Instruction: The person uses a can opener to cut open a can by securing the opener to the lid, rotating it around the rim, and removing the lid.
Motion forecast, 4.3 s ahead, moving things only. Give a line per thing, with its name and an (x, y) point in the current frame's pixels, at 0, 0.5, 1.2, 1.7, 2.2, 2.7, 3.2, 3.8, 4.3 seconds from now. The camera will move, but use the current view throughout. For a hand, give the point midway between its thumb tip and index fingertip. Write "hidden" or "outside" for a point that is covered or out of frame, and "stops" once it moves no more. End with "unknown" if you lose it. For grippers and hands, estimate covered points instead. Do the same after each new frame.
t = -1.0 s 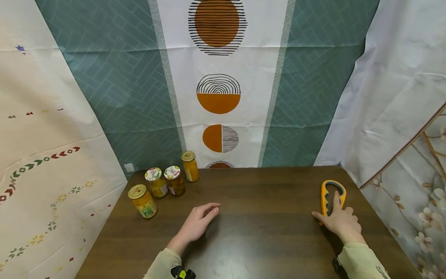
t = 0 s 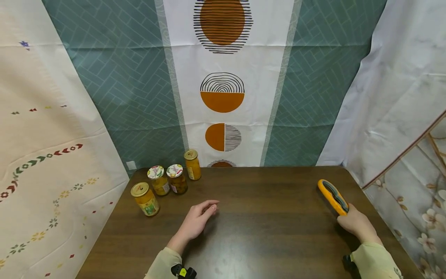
orange and grey jar opener: (333, 192) (334, 184) (324, 164) (325, 164) (324, 164) (322, 165) (309, 168) (291, 178) (277, 190)
slim glass jar of yellow fruit: (193, 167) (193, 167) (193, 167) (193, 167) (193, 164) (193, 164) (209, 170) (249, 183) (269, 204)
small gold metal lid: (191, 155) (191, 155) (191, 155) (191, 155) (191, 155) (191, 155) (208, 161) (251, 172) (277, 193)
left hand: (215, 204) (211, 196) (199, 179) (194, 171) (191, 165) (191, 163) (208, 168) (251, 182) (272, 204)

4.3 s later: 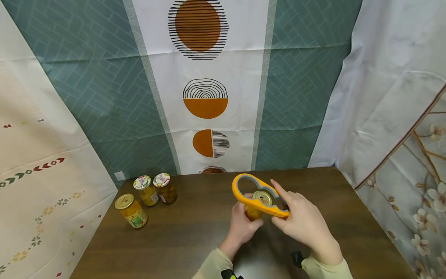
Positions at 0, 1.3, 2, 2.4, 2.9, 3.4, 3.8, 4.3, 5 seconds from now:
orange and grey jar opener: (261, 196) (257, 198) (255, 194) (254, 196) (260, 211) (260, 213) (270, 202) (297, 182) (303, 179)
slim glass jar of yellow fruit: (255, 211) (258, 213) (257, 210) (257, 211) (262, 234) (262, 235) (264, 228) (263, 205) (264, 185)
small gold metal lid: (262, 199) (262, 202) (262, 197) (261, 198) (269, 210) (269, 212) (280, 203) (303, 185) (309, 181)
left hand: (259, 211) (260, 221) (258, 216) (260, 219) (266, 238) (268, 236) (269, 232) (269, 207) (268, 185)
right hand: (270, 200) (269, 198) (264, 193) (266, 194) (270, 205) (271, 205) (284, 198) (312, 184) (320, 180)

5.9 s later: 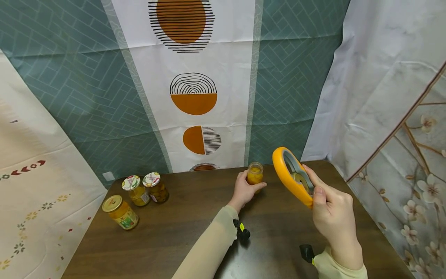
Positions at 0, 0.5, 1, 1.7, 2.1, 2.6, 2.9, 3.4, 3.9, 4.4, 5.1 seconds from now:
orange and grey jar opener: (294, 177) (290, 179) (276, 183) (246, 202) (245, 207) (245, 205) (245, 205) (262, 187) (292, 171) (305, 167) (306, 167)
small gold metal lid: (300, 181) (297, 182) (284, 186) (255, 204) (254, 207) (251, 206) (252, 207) (247, 205) (242, 195) (243, 193) (246, 194)
left hand: (259, 177) (257, 174) (243, 178) (251, 199) (251, 202) (249, 200) (249, 200) (245, 196) (239, 192) stops
right hand: (310, 178) (305, 178) (291, 182) (258, 198) (257, 201) (252, 209) (256, 206) (269, 192) (292, 178) (302, 174) (304, 173)

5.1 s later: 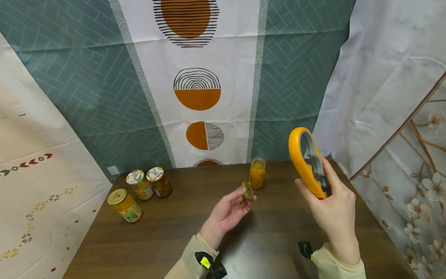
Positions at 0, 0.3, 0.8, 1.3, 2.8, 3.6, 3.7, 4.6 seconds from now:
orange and grey jar opener: (309, 164) (309, 164) (307, 164) (306, 164) (297, 168) (296, 167) (295, 167) (288, 170)
small gold metal lid: (248, 190) (248, 190) (248, 192) (248, 189) (261, 198) stops
left hand: (244, 188) (245, 189) (245, 187) (247, 188) (262, 201) (250, 200) (240, 196) (156, 179)
right hand: (307, 170) (307, 170) (306, 170) (305, 171) (297, 174) (297, 175) (296, 174) (289, 175)

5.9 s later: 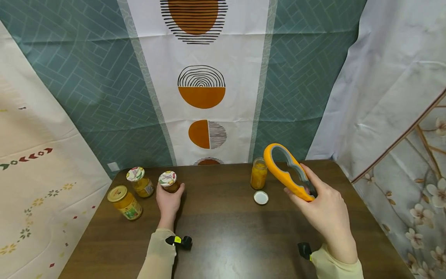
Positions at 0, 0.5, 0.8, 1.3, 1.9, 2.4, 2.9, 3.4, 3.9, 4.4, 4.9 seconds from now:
orange and grey jar opener: (289, 173) (282, 178) (282, 177) (282, 177) (282, 177) (275, 183) (266, 194) (257, 196) (255, 199) (253, 197) (251, 195)
glass jar of dark brown preserves: (171, 185) (171, 185) (174, 184) (173, 185) (173, 183) (213, 188) (255, 211) (256, 213) (254, 214) (254, 212) (252, 209)
white patterned jar lid: (167, 178) (168, 178) (169, 176) (170, 176) (169, 175) (213, 177) (260, 199) (262, 200) (259, 202) (258, 199) (255, 195)
left hand: (172, 181) (172, 181) (173, 185) (175, 185) (177, 184) (216, 188) (257, 208) (259, 210) (257, 210) (256, 210) (258, 206)
right hand: (291, 178) (286, 183) (285, 184) (285, 183) (286, 184) (279, 188) (271, 198) (265, 195) (268, 196) (267, 195) (260, 201)

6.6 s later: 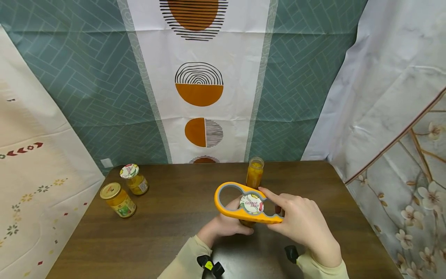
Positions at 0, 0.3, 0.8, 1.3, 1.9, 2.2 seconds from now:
orange and grey jar opener: (248, 204) (248, 204) (249, 203) (259, 187) (269, 179) (270, 178)
glass jar of dark brown preserves: (247, 218) (247, 219) (248, 218) (245, 208) (235, 192) (230, 186)
white patterned jar lid: (252, 204) (253, 204) (253, 204) (263, 189) (272, 181) (273, 180)
left hand: (253, 216) (254, 219) (254, 215) (250, 211) (241, 195) (233, 189)
right hand: (262, 207) (262, 208) (263, 207) (272, 195) (279, 188) (279, 187)

